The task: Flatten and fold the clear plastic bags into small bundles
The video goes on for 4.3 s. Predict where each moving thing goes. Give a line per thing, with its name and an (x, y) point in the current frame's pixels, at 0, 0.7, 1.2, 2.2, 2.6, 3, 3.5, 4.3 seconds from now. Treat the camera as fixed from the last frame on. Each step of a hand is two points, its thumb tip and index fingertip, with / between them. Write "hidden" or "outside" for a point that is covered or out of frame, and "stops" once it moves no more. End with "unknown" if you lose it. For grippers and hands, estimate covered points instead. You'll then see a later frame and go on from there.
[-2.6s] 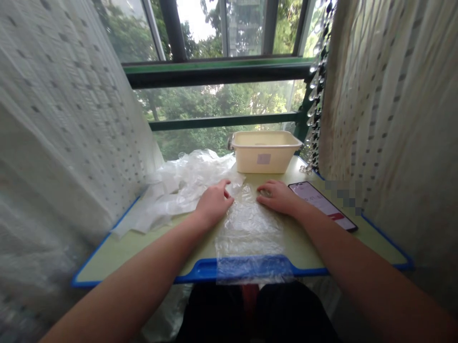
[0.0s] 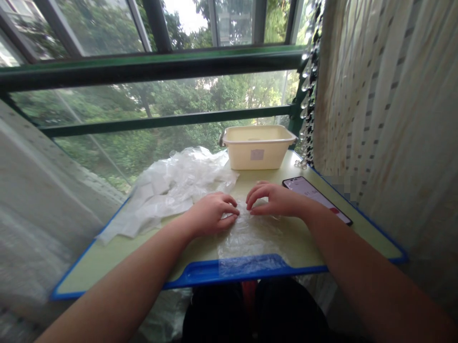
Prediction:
left hand: (236, 217)/(244, 217) (236, 217)/(245, 208) (244, 223)/(245, 219) (241, 206)/(243, 204) (244, 211)/(248, 205) (246, 211)/(248, 209) (252, 215)/(260, 215) (248, 210)/(251, 211)
right hand: (252, 212)/(248, 211) (243, 212)/(234, 198) (248, 203)/(241, 195) (260, 191)/(261, 190) (260, 180)/(259, 180) (260, 203)/(249, 190) (272, 196)/(266, 187) (265, 195)/(261, 190)

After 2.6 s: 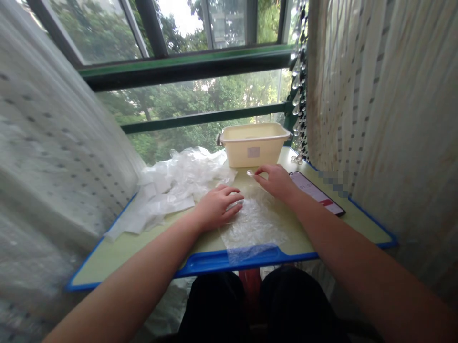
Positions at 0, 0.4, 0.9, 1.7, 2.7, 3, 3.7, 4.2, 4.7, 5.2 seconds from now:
left hand: (241, 205)/(245, 200) (242, 205)/(245, 203) (248, 208)/(256, 209) (244, 204)/(247, 205) (250, 214)/(257, 209) (251, 213)/(258, 211) (247, 209)/(251, 212) (242, 201)/(252, 194) (224, 195)/(224, 197) (227, 204)/(224, 205)
right hand: (255, 176)/(255, 176) (255, 197)/(246, 186) (268, 191)/(263, 182) (261, 190)/(258, 185) (256, 187)/(251, 188) (261, 189)/(260, 186) (259, 195)/(257, 193) (260, 195)/(260, 197) (256, 189)/(252, 187) (251, 195)/(253, 194)

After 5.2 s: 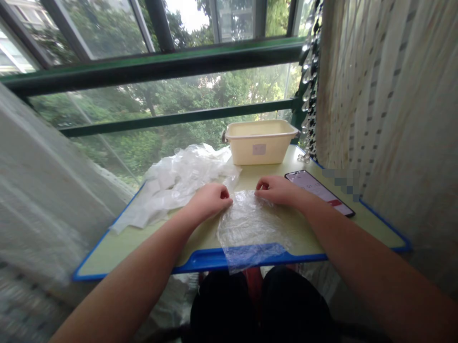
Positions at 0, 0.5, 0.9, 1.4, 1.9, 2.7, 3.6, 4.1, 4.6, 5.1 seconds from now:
clear plastic bag: (250, 226) (245, 220) (246, 218) (247, 215) (258, 216) (261, 218) (261, 210) (249, 201) (241, 208) (244, 212)
left hand: (232, 201)/(228, 202) (233, 188)/(231, 191) (232, 192)/(227, 191) (228, 193)/(234, 181) (224, 210)/(242, 202) (236, 227)/(244, 225) (242, 205)/(244, 206) (234, 193)/(237, 193) (236, 197)/(240, 196) (229, 203)/(242, 204)
right hand: (257, 193)/(258, 192) (256, 188)/(256, 181) (258, 187)/(256, 183) (212, 276)/(208, 241) (275, 266)/(265, 258) (287, 266)/(272, 253) (285, 212)/(283, 215) (269, 186)/(270, 190) (248, 198)/(245, 199) (252, 206)/(249, 208)

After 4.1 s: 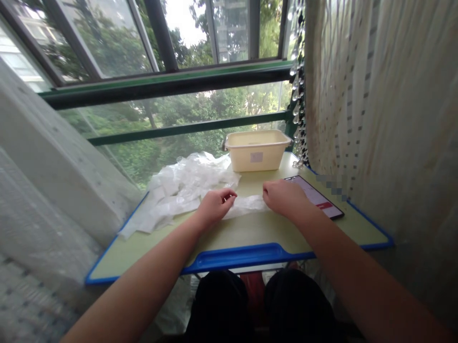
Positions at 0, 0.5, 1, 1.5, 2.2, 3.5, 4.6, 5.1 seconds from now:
clear plastic bag: (248, 205) (242, 212) (244, 215) (244, 208) (242, 207) (237, 209) (233, 220) (229, 220)
left hand: (235, 198)/(237, 198) (237, 202)/(240, 200) (231, 207)/(242, 208) (239, 204)/(239, 202) (233, 198)/(235, 193) (224, 201)/(224, 202) (230, 212)/(232, 208) (226, 206)/(228, 200)
right hand: (266, 191)/(267, 195) (247, 202)/(245, 203) (251, 209)/(248, 211) (246, 197)/(246, 200) (241, 197)/(236, 189) (250, 201)/(253, 200) (235, 207)/(235, 205) (234, 210)/(232, 209)

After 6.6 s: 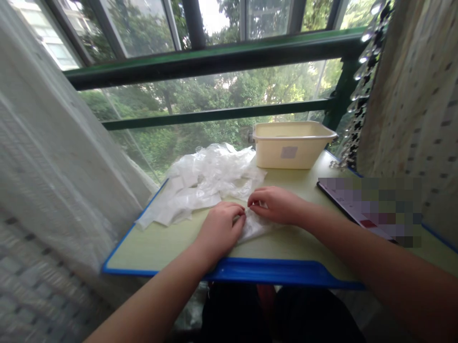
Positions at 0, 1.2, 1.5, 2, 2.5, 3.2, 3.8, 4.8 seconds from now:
clear plastic bag: (253, 225) (245, 223) (244, 223) (242, 225) (253, 222) (259, 223) (256, 226) (257, 218)
left hand: (245, 217)/(249, 219) (231, 211)/(242, 206) (235, 211)/(241, 205) (231, 217)/(229, 220) (261, 258)/(260, 221) (246, 269)/(254, 234) (255, 210)/(253, 210) (256, 200)/(256, 201)
right hand: (253, 208)/(250, 210) (246, 210)/(243, 213) (244, 213)/(239, 215) (243, 214)/(237, 212) (247, 212)/(239, 208) (257, 203)/(248, 201) (257, 204)/(252, 203) (261, 201)/(256, 199)

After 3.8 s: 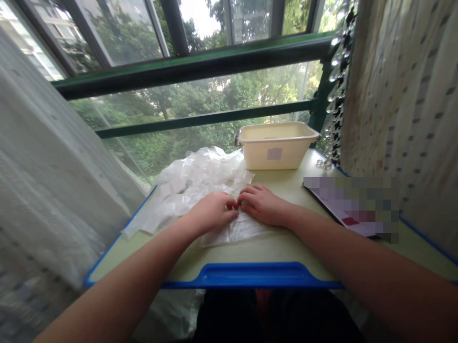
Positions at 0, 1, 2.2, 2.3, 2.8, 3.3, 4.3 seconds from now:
clear plastic bag: (242, 229) (242, 221) (241, 217) (241, 218) (243, 218) (247, 221) (232, 222)
left hand: (240, 213)/(239, 213) (239, 203)/(240, 204) (237, 201)/(238, 208) (236, 201)/(238, 207) (236, 199)/(238, 205) (237, 204)/(238, 208) (228, 210)/(228, 208)
right hand: (242, 207)/(238, 206) (245, 204)/(241, 202) (242, 208)/(236, 204) (242, 207)/(239, 207) (242, 215)/(237, 216) (252, 204)/(253, 195) (245, 232)/(238, 209)

